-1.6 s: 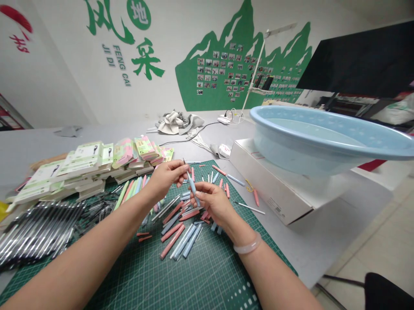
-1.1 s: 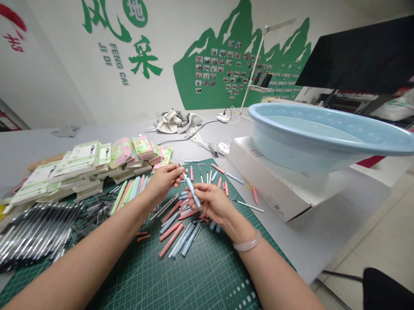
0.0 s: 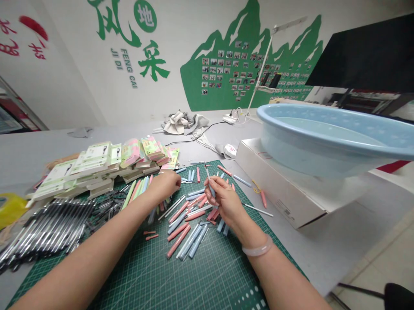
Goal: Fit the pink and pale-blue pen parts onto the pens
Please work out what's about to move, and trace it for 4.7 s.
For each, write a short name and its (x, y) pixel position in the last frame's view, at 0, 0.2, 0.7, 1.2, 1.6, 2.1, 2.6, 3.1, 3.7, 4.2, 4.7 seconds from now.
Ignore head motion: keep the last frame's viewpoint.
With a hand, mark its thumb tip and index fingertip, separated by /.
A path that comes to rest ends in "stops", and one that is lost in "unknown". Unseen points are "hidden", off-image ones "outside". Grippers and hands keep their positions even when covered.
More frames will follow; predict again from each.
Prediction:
pale-blue pen barrel: (212, 191) (212, 191) (214, 190) (214, 190) (211, 191) (216, 194) (218, 194) (218, 192) (211, 194) (205, 196) (206, 197)
thin white pen refill: (208, 173) (208, 173) (210, 172) (208, 174) (204, 177) (188, 161) (179, 195) hidden hidden hidden hidden
thin white pen refill: hidden hidden hidden hidden hidden hidden hidden hidden (188, 179) (195, 170) (200, 178)
left hand: (177, 187)/(178, 187) (177, 187)/(179, 188) (179, 188)/(181, 188) (188, 204)/(190, 208) (205, 179)/(206, 175) (185, 151)/(185, 153) (190, 183)/(188, 184) (194, 205)/(193, 206) (190, 170)/(188, 173) (194, 160)/(192, 162) (200, 172)/(199, 174)
right hand: (212, 180)/(207, 185) (212, 180)/(207, 185) (214, 179)/(209, 183) (212, 180)/(207, 184) (209, 183)/(204, 187) (211, 182)/(206, 184) (214, 179)/(208, 182) (215, 179)/(208, 182) (207, 186)/(201, 183) (201, 192)/(195, 188) (205, 189)/(200, 186)

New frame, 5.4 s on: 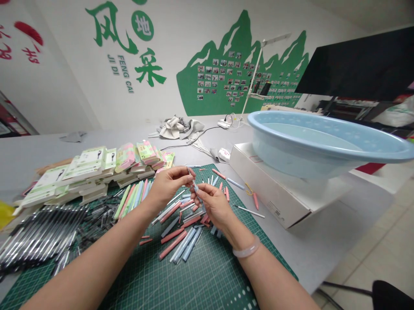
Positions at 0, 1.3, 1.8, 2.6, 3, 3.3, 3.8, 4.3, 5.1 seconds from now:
pale-blue pen barrel: (199, 196) (189, 200) (191, 202) (206, 191) (206, 190) (206, 189) (194, 194) (189, 191) (185, 190)
thin white pen refill: (192, 179) (177, 193) (174, 186) hidden hidden hidden hidden hidden hidden
left hand: (193, 177)/(195, 177) (173, 196)/(183, 192) (169, 188)/(175, 184) (178, 205)/(180, 206) (175, 209)/(177, 210) (177, 205)/(178, 205) (189, 192)/(192, 188) (177, 181)/(179, 177) (175, 178)/(175, 175)
right hand: (197, 191)/(193, 190) (188, 207)/(190, 198) (187, 208)/(191, 199) (212, 181)/(213, 177) (211, 182)/(213, 180) (211, 181)/(214, 179) (198, 191)/(201, 192) (198, 192)/(194, 191) (196, 200)/(192, 191)

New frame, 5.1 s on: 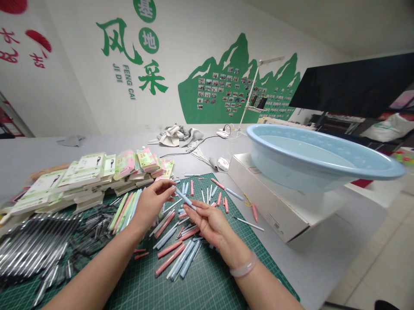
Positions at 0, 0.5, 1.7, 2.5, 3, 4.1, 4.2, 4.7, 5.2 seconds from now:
pale-blue pen barrel: (186, 200) (164, 206) hidden hidden hidden hidden hidden (190, 207) (193, 207)
left hand: (177, 188)/(176, 185) (170, 189)/(176, 186) (184, 196)/(184, 202) (177, 200)/(180, 200) (176, 199)/(180, 200) (180, 204)/(182, 204) (181, 204)/(184, 204) (189, 205)/(191, 205) (190, 205)/(193, 206)
right hand: (196, 210)/(192, 202) (197, 207)/(195, 201) (200, 198)/(200, 202) (204, 204)/(200, 202) (202, 204)/(197, 199) (223, 211)/(219, 212) (222, 208)/(219, 208) (204, 207)/(202, 206) (203, 207)/(201, 208)

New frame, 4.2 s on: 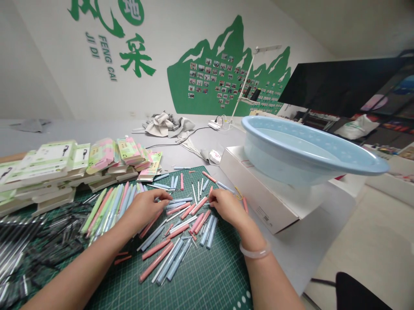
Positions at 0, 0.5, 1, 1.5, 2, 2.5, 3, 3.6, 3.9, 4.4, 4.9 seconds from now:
pale-blue pen barrel: hidden (179, 205) (182, 205) (177, 199) (169, 194) (175, 196) (183, 198) (194, 201) (193, 203) (191, 210) (193, 213)
left hand: (169, 201)/(172, 201) (178, 202)/(181, 202) (179, 203)/(183, 203) (181, 205)/(180, 192) (162, 184)/(160, 184) (168, 190)/(166, 189) (177, 198)/(178, 193) (183, 208)/(188, 206) (186, 221)/(190, 212) (184, 232)/(187, 213) (143, 219)/(151, 217)
right hand: (213, 203)/(210, 204) (194, 204)/(192, 203) (193, 204)/(191, 205) (186, 203)/(184, 199) (185, 204)/(184, 201) (185, 204)/(185, 201) (192, 197)/(191, 194) (200, 193)/(196, 188) (198, 192)/(194, 189) (196, 196)/(198, 184) (198, 197)/(199, 191)

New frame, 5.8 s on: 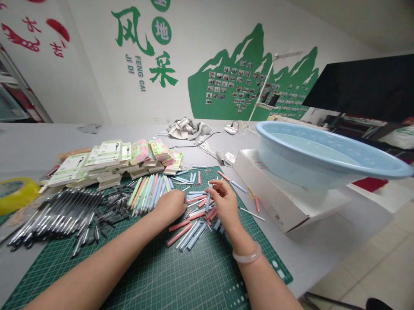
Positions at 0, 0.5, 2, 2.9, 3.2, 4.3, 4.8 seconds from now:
thin white pen refill: hidden (200, 177) (200, 189) (208, 179) (206, 182) hidden hidden
short pale-blue pen grip: hidden hidden hidden hidden (184, 186) (203, 176) (199, 175)
left hand: (184, 204)/(183, 206) (200, 165)/(198, 165) (202, 183)/(200, 184) (177, 213)/(177, 214) (187, 192)/(184, 193) (205, 178)/(204, 178) (203, 181)/(205, 180)
right hand: (209, 189)/(210, 184) (201, 194)/(205, 187) (203, 193)/(203, 191) (212, 189)/(211, 187) (210, 190)/(209, 187) (207, 191)/(207, 189) (203, 192)/(199, 193)

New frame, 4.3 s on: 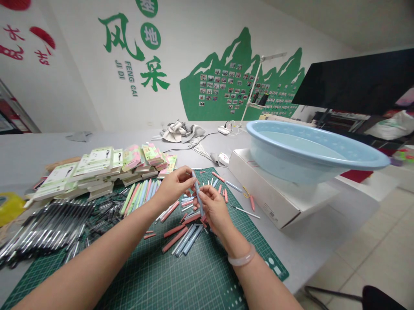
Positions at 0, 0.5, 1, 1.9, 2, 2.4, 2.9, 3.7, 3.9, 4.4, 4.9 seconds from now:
pale-blue pen barrel: (200, 202) (198, 205) (197, 200) (194, 201) (194, 201) (193, 205) (191, 202) (203, 200) stops
short pale-blue pen grip: (195, 178) (191, 178) (191, 178) (189, 183) (189, 182) (188, 183) (185, 174) hidden hidden hidden hidden
pale-blue pen cap: hidden hidden hidden hidden hidden hidden hidden hidden hidden (216, 172) (190, 159)
left hand: (198, 181)/(196, 180) (195, 184)/(197, 182) (196, 185)/(193, 186) (192, 188)/(196, 184) (192, 187)/(196, 181) (190, 187)/(193, 181) (186, 176)/(189, 171) (183, 194)/(183, 193) (205, 185)/(205, 186) (217, 176)/(213, 180) (191, 159)/(192, 161)
right hand: (200, 194)/(200, 192) (197, 195)/(193, 196) (195, 195)/(193, 196) (196, 194)/(190, 202) (194, 198)/(192, 199) (192, 198)/(188, 202) (192, 199)/(189, 195) (202, 192)/(197, 188) (200, 195)/(194, 190) (204, 191)/(198, 186) (202, 189)/(199, 186)

